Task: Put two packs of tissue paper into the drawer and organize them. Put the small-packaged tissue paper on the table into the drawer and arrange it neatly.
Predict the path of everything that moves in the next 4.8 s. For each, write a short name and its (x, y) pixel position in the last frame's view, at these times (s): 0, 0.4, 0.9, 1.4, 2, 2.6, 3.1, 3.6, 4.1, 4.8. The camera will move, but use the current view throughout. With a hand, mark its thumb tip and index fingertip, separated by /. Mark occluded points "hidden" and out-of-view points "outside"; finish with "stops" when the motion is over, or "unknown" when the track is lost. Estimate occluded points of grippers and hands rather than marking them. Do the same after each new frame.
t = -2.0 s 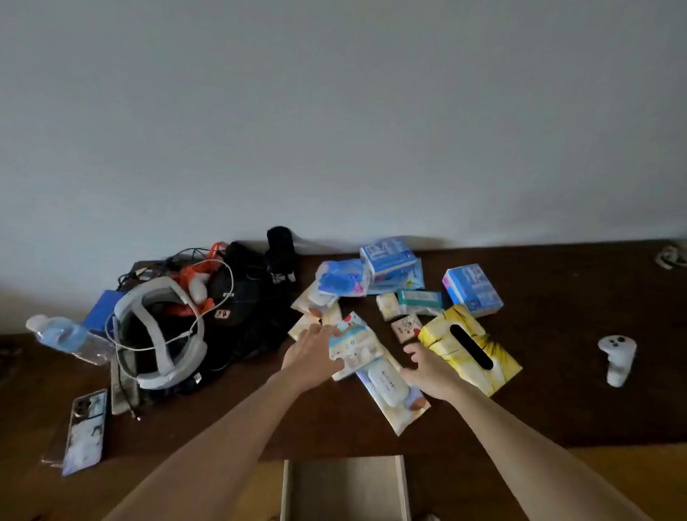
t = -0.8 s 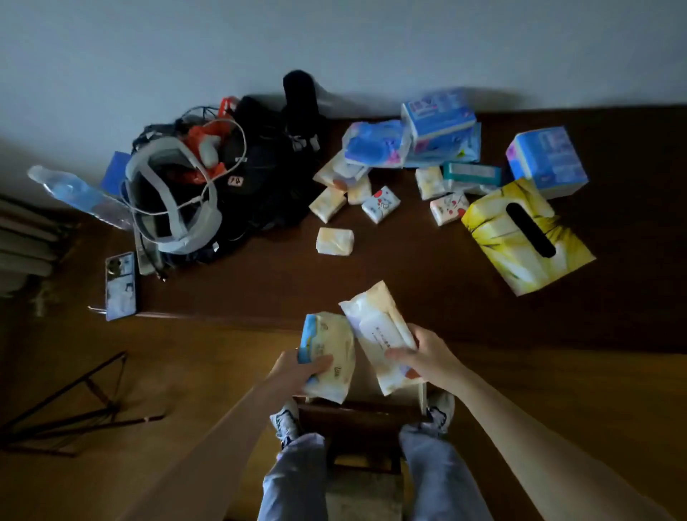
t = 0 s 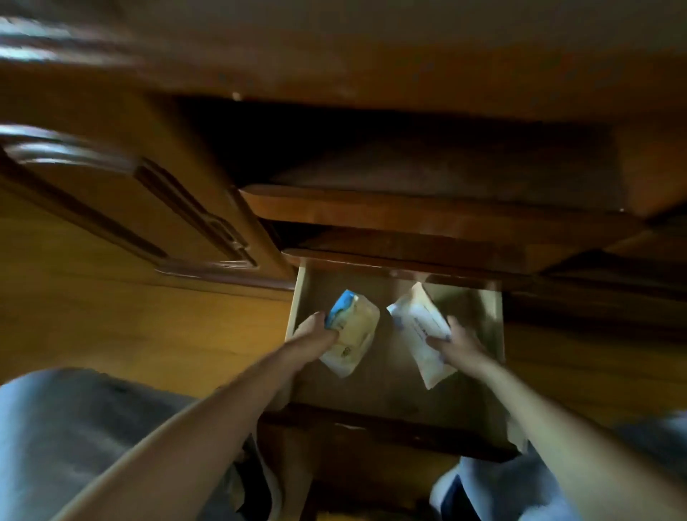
yellow and blue tissue pack: (350, 332) (339, 355) (366, 350) (364, 361) (409, 361) (322, 373) (320, 388) stops
pastel wet wipes pack with white lid: (423, 333) (418, 350) (452, 392) stops
left hand: (335, 337)/(332, 327) (321, 345)/(310, 326) (345, 349)/(338, 318) (351, 366)/(342, 336) (344, 344)/(348, 325) (290, 336)/(286, 335) (309, 328)/(317, 311) outside outside outside
right hand: (426, 337)/(440, 321) (425, 338)/(438, 327) (462, 373)/(481, 352) (441, 393)/(431, 351) (424, 354)/(429, 344) (346, 384)/(349, 358) (383, 357)/(379, 348) outside outside outside

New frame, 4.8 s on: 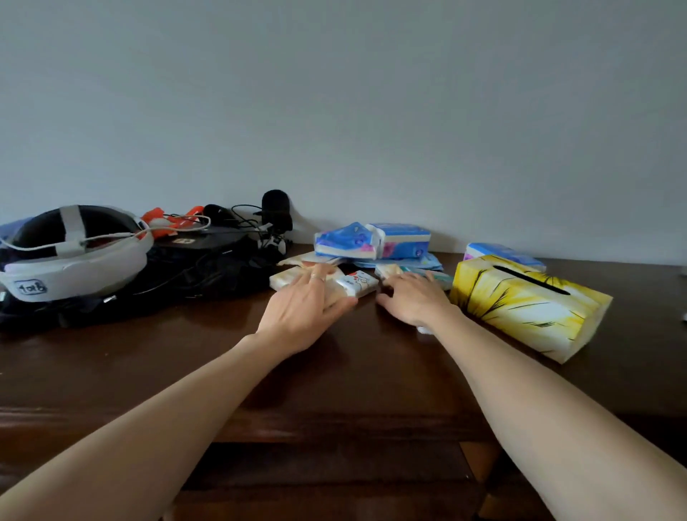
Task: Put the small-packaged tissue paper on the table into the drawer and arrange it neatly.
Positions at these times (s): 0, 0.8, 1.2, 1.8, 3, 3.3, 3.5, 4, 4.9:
small cream pocket tissue pack: (331, 297) hidden hidden hidden outside hidden hidden hidden outside
small blue cartoon pocket tissue pack: (357, 284) (358, 299) (354, 355) outside outside outside outside outside outside
small red cartoon pocket tissue pack: (426, 327) hidden hidden hidden outside outside outside outside outside
small cream pocket tissue pack: (388, 273) (387, 284) (385, 332) outside outside outside outside stops
left hand: (354, 298)/(331, 273) (356, 310)/(347, 297) (353, 370)/(352, 336) outside outside outside outside outside outside
right hand: (376, 294)/(384, 284) (382, 288)/(389, 288) (378, 346)/(392, 318) outside outside outside outside outside outside

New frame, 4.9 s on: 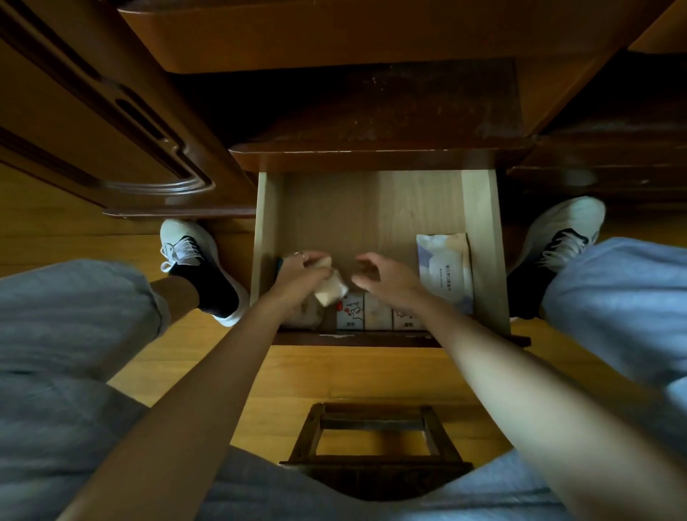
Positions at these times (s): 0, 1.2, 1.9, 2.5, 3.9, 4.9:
small cream pocket tissue pack: (331, 287) (403, 272) (410, 303) stops
small cream pocket tissue pack: hidden hidden hidden hidden (295, 227) (313, 267)
small cream pocket tissue pack: outside outside outside outside (409, 218) (376, 274)
left hand: (332, 269)/(329, 254) (353, 303)/(353, 286) outside outside (299, 220)/(292, 194) (332, 267)/(310, 248)
right hand: (351, 277)/(353, 257) (419, 268)/(425, 273) (466, 47)/(444, 35) unknown

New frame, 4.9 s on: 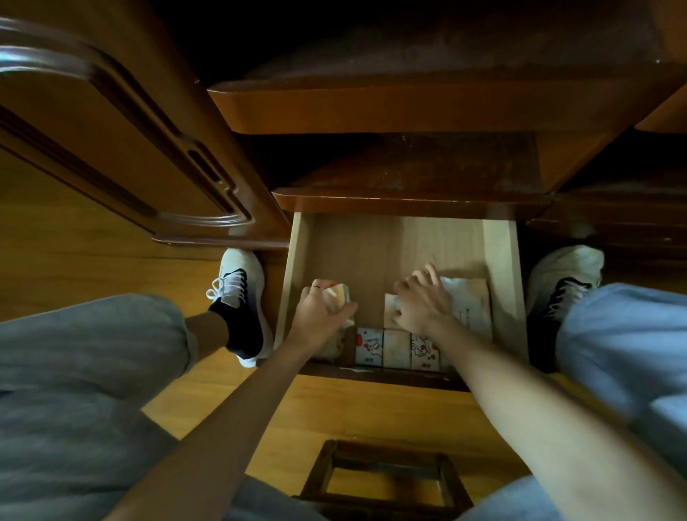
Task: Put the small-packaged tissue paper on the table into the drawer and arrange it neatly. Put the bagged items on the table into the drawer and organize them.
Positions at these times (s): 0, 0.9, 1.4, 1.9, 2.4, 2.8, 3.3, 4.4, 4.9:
small cream pocket tissue pack: (338, 301) (373, 311) stops
flat lavender and peach wipes packet: outside outside outside outside outside outside outside (376, 284) (374, 279)
teal and white wipes packet: outside outside outside outside outside outside outside (408, 269) (388, 298)
left hand: (356, 302)/(336, 283) (373, 311)/(376, 286) (374, 308)/(374, 291) outside outside outside outside (362, 325)/(365, 310) (387, 302)/(377, 288)
right hand: (392, 309)/(400, 290) (405, 310)/(408, 276) (419, 304)/(411, 276) (481, 123)/(445, 120) outside outside outside (415, 294)/(400, 273) (410, 305)/(399, 304)

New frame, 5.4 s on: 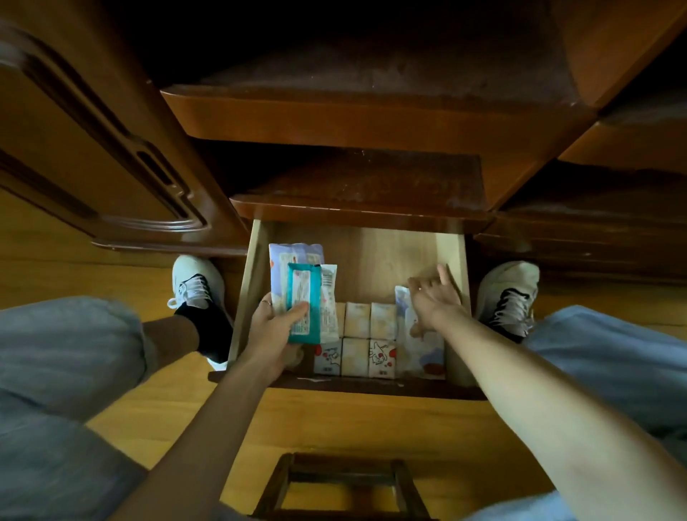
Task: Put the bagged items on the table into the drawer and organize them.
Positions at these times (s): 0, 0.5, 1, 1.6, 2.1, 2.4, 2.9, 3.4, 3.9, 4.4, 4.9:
pastel wet wipes pack with white lid: (421, 334) (439, 309) (372, 298) (407, 262) (441, 327) (433, 327) (424, 337) (429, 324) (336, 314) (218, 279) (238, 289)
small cream pocket tissue pack: (383, 320) (383, 320) (383, 320) (383, 320) (383, 320) (383, 320) (383, 320) (383, 320) (383, 320) (371, 316) (368, 317)
small blue cartoon pocket tissue pack: (327, 357) (327, 357) (327, 357) (327, 357) (327, 357) (327, 357) (327, 357) (327, 357) (322, 356) (318, 355) (311, 354)
small red cartoon pocket tissue pack: (382, 359) (382, 359) (382, 359) (382, 359) (382, 359) (382, 359) (382, 359) (382, 359) (382, 359) (369, 358) (362, 359)
small cream pocket tissue pack: (355, 357) (355, 357) (355, 357) (355, 357) (355, 357) (355, 357) (355, 357) (355, 357) (350, 356) (344, 356) (336, 356)
small cream pocket tissue pack: (336, 319) (336, 319) (336, 319) (336, 319) (336, 319) (336, 319) (336, 319) (336, 319) (327, 317) (318, 316) (317, 317)
small cream pocket tissue pack: (357, 320) (357, 320) (357, 320) (357, 320) (357, 320) (357, 320) (357, 320) (357, 320) (350, 319) (343, 318) (342, 318)
flat lavender and peach wipes packet: (295, 281) (264, 262) (321, 269) (400, 305) (415, 314) (409, 322) (405, 319) (404, 324) (300, 304) hidden hidden
teal and white wipes packet: (311, 303) (289, 282) (315, 322) (339, 337) (317, 315) (311, 315) (315, 312) (287, 335) (294, 361) (199, 342) (212, 346)
left hand: (306, 305)/(298, 295) (284, 284)/(272, 274) (321, 316)/(313, 293) (328, 330)/(317, 307) (305, 309)/(296, 294) (297, 308)/(288, 293) (303, 305)/(293, 289) (283, 296)/(304, 313) (329, 309)/(317, 319) (215, 277)/(212, 285) (231, 286)/(230, 296)
right hand: (412, 330)/(416, 276) (442, 274)/(433, 265) (401, 266)/(402, 257) (440, 251)/(444, 248) (432, 295)/(427, 274) (425, 288)/(418, 277) (411, 317)/(410, 289) (424, 317)/(415, 289) (342, 248)/(346, 247) (360, 312)/(387, 314) (353, 315)/(380, 321)

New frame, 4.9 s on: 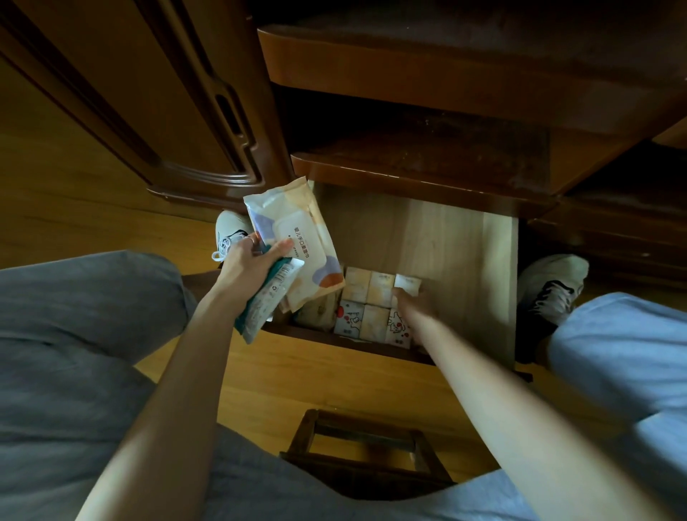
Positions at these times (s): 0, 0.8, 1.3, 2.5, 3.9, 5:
pastel wet wipes pack with white lid: (297, 243) (401, 266) (374, 258) (453, 281) (459, 316) (459, 316)
flat lavender and peach wipes packet: hidden (427, 281) (486, 267) (460, 348) (460, 348) hidden
teal and white wipes packet: (267, 294) (362, 319) (350, 301) (390, 308) (467, 295) (470, 317)
left hand: (291, 239)/(286, 250) (406, 276)/(383, 258) (372, 248)/(360, 253) (410, 260)/(395, 274) (379, 263)/(381, 259) (386, 313)/(373, 314)
right hand: (394, 286)/(417, 297) (403, 277)/(421, 263) (478, 288)/(497, 276) (450, 273)/(472, 248) (474, 282)/(479, 276) (459, 286)/(458, 248)

